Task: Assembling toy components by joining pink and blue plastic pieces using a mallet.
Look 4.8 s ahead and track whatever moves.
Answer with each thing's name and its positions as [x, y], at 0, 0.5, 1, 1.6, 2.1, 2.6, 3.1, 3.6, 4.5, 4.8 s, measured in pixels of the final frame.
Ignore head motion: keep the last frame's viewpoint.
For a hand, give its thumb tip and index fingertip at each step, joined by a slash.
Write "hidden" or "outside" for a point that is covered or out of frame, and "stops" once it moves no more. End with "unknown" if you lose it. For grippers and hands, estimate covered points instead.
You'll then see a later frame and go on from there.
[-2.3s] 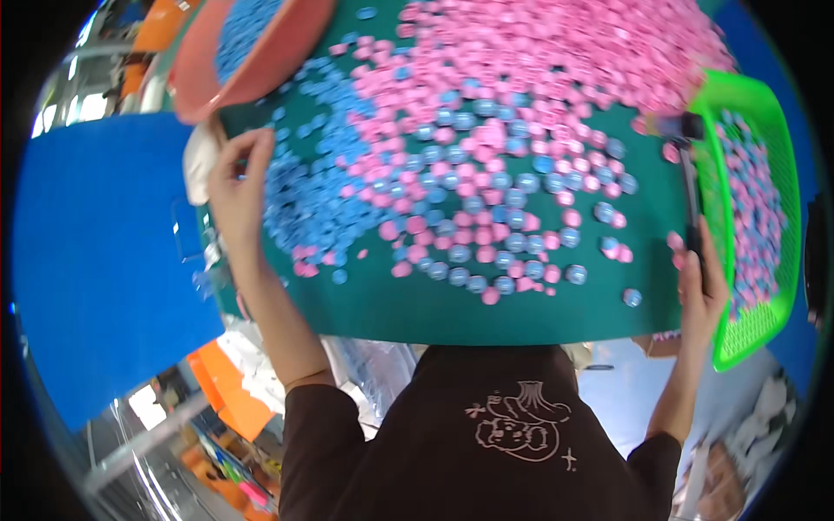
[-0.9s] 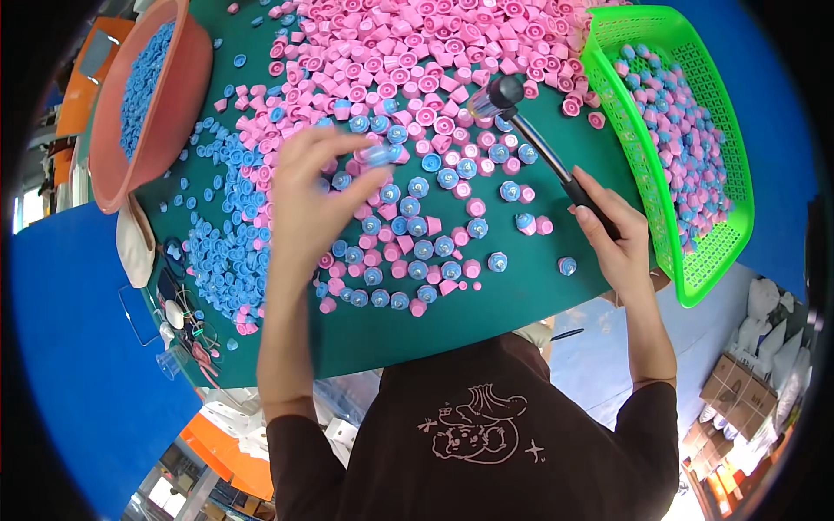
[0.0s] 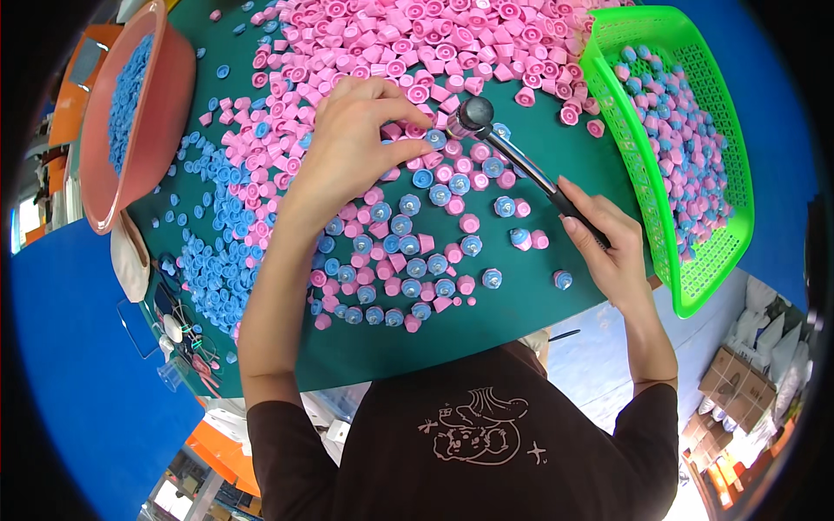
mallet with black handle: [524, 165] [504, 160] [527, 136] [526, 154] [517, 146] [526, 143] [484, 156] [518, 132] [501, 125] [513, 122]
blue plastic toy cap: hidden hidden hidden [250, 272] [400, 134] [420, 127] hidden hidden [420, 131] [420, 131]
blue plastic toy cap: hidden hidden hidden hidden hidden hidden hidden hidden [272, 191] [401, 115]
left hand: [421, 151]/[419, 120] [190, 232]/[180, 221] [229, 277]/[223, 270] [252, 282]/[241, 272] [400, 146]/[390, 126] [423, 140]/[416, 119] [302, 156]/[286, 135] [257, 288]/[250, 280] [279, 204]/[264, 183] [395, 127]/[391, 105]
right hand: [566, 224]/[562, 181] [562, 217]/[549, 174] [568, 200]/[564, 154] [563, 215]/[556, 171] [557, 208]/[552, 165] [565, 207]/[561, 164] [547, 214]/[531, 170] [562, 191]/[558, 145] [552, 181]/[538, 135] [557, 176]/[546, 131]

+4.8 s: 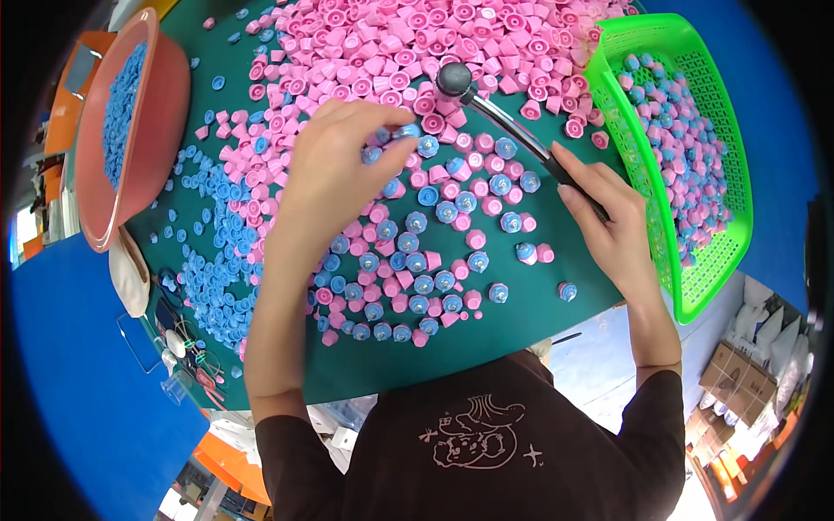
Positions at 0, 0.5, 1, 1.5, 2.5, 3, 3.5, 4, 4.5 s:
mallet with black handle: [521, 137] [525, 139] [529, 141] [529, 152] [527, 152] [536, 149] [526, 131] [516, 147] [556, 166]
blue plastic toy cap: [409, 132] [434, 122] [437, 122] [435, 121] [435, 120] [434, 122] [434, 122] [434, 122] hidden
left hand: [403, 144]/[398, 120] [440, 131]/[430, 116] [420, 121]/[411, 108] [422, 134]/[414, 119] [438, 133]/[424, 118] [390, 130]/[378, 102] [241, 219]/[232, 204] [227, 243]/[222, 232] [228, 265]/[225, 254]

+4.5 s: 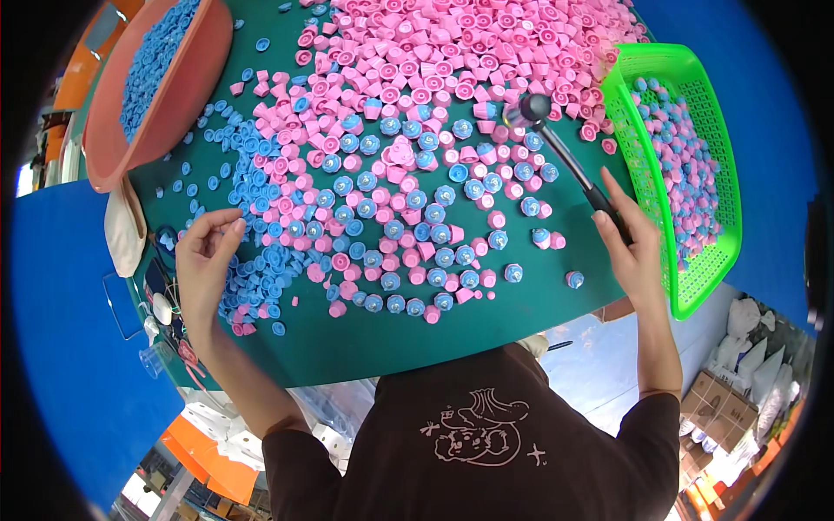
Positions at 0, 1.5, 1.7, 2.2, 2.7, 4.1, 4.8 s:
mallet with black handle: [571, 163] [637, 156] [642, 144] [591, 136] [568, 157] [539, 170] [561, 150]
blue plastic toy cap: hidden hidden hidden hidden [453, 148] [481, 134] [481, 134]
left hand: [241, 222]/[238, 212] [374, 165]/[365, 151] [219, 228]/[212, 228] [204, 222]/[195, 218] [439, 160]/[437, 138] [411, 127]/[399, 105] [193, 233]/[187, 230]
right hand: [596, 214]/[599, 173] [632, 206]/[627, 179] [634, 187]/[625, 165] [604, 195]/[602, 167] [589, 211]/[590, 183] [580, 227]/[579, 186] [590, 204]/[590, 166]

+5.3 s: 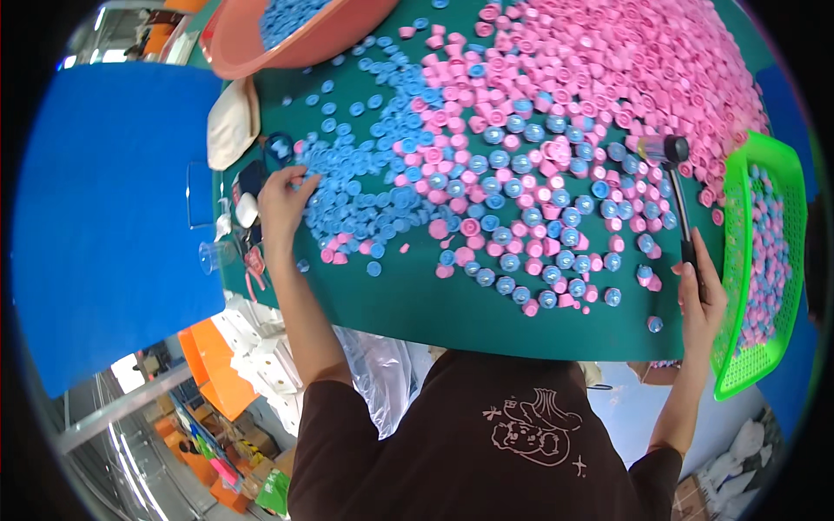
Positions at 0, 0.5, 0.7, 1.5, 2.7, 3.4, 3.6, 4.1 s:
mallet with black handle: [680, 208] [685, 214] [684, 214] [688, 211] [701, 207] [689, 209] [679, 209] [643, 225]
blue plastic toy cap: hidden hidden [299, 170] [645, 161] hidden hidden hidden hidden
blue plastic toy cap: hidden hidden hidden hidden hidden [340, 183] [331, 180] [520, 164]
left hand: [314, 180]/[300, 171] [306, 167]/[298, 164] [306, 173]/[297, 167] [637, 170]/[643, 149] [382, 108]/[375, 95] [340, 191]/[333, 177] [332, 187]/[324, 171] [506, 178]/[510, 151]
right hand: [686, 267]/[696, 232] [685, 271]/[696, 237] [684, 271]/[695, 237] [688, 266]/[700, 234] [698, 272]/[707, 242] [692, 268]/[702, 235] [684, 270]/[695, 235] [665, 287]/[670, 249]

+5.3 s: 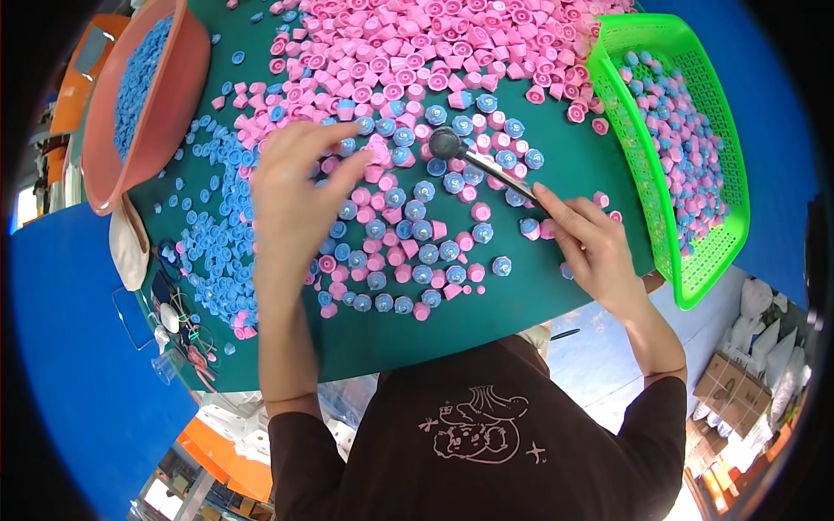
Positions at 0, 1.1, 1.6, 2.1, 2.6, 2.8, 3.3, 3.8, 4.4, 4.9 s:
mallet with black handle: [502, 176] [468, 176] [440, 188] [457, 180] [476, 179] [476, 184] [428, 204] [466, 158] [413, 115] [369, 126]
blue plastic toy cap: hidden hidden hidden [217, 254] [367, 196] [367, 193] hidden hidden hidden hidden
blue plastic toy cap: hidden hidden hidden hidden hidden hidden hidden hidden [223, 246] [244, 178]
left hand: [362, 160]/[347, 134] [226, 255]/[217, 251] [215, 260]/[209, 255] [219, 257]/[205, 251] [371, 211]/[363, 189] [370, 208]/[361, 187] [277, 221]/[257, 203] [236, 252]/[226, 241] [228, 252]/[217, 244] [250, 189]/[235, 174]
right hand: [566, 228]/[550, 188] [528, 226]/[505, 183] [508, 234]/[479, 196] [520, 228]/[497, 187] [528, 230]/[514, 187] [529, 233]/[513, 192] [499, 248]/[469, 210] [517, 211]/[501, 167] [479, 157]/[452, 114] [444, 161]/[410, 124]

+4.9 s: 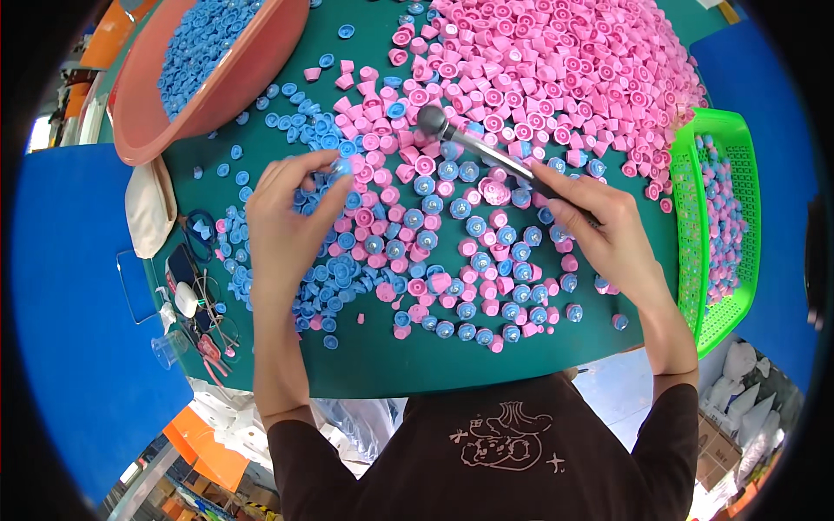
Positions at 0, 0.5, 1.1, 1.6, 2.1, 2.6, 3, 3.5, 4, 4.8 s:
mallet with black handle: [495, 155] [540, 146] [526, 162] [532, 135] [523, 145] [495, 146] [494, 121] [520, 131] [495, 108] [472, 131]
blue plastic toy cap: [341, 167] [428, 170] [440, 138] hidden hidden hidden hidden hidden hidden hidden
blue plastic toy cap: hidden hidden hidden hidden hidden [287, 195] [369, 133] [430, 112] hidden hidden
left hand: [345, 182]/[331, 159] [425, 181]/[433, 156] [438, 150]/[434, 124] [242, 195]/[236, 186] [295, 210]/[287, 196] [290, 202]/[279, 188] [371, 149]/[361, 127] [433, 124]/[427, 103] [232, 181]/[226, 172] [263, 209]/[253, 197]
right hand: [558, 210]/[539, 168] [581, 201]/[572, 159] [573, 218]/[563, 175] [580, 202]/[567, 157] [565, 205]/[556, 160] [553, 201]/[535, 156] [555, 178]/[537, 134] [572, 188]/[559, 144] [557, 175]/[541, 130] [540, 180]/[518, 137]

